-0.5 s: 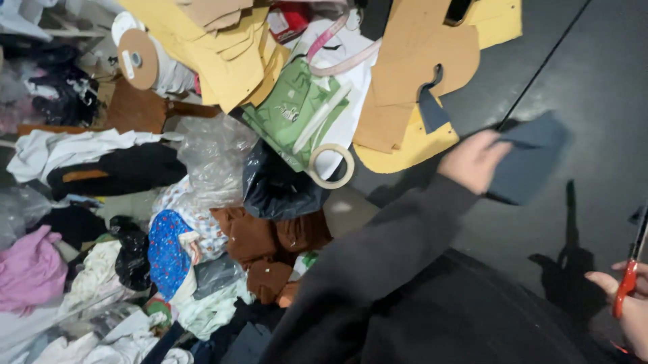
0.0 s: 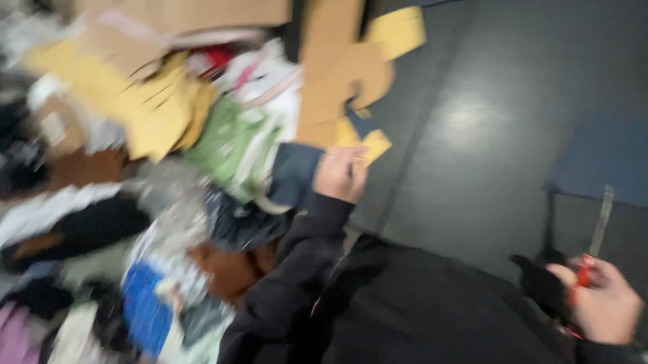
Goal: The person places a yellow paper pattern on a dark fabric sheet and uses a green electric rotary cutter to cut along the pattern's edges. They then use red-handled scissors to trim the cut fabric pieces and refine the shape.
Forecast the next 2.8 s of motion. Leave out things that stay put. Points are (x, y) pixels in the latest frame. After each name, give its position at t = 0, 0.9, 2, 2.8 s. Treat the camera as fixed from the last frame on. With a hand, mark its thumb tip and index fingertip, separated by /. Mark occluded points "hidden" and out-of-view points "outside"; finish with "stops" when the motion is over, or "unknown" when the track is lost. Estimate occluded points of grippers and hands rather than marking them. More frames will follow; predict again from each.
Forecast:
red-handled scissors: (590, 258) (557, 307) (508, 239) (483, 237)
left hand: (366, 166)/(364, 152) (425, 204)/(413, 159) (437, 188)/(479, 214) (440, 189)/(480, 217)
right hand: (555, 268)/(574, 268) (546, 326)/(579, 314) (535, 254)/(524, 226) (505, 253)/(507, 227)

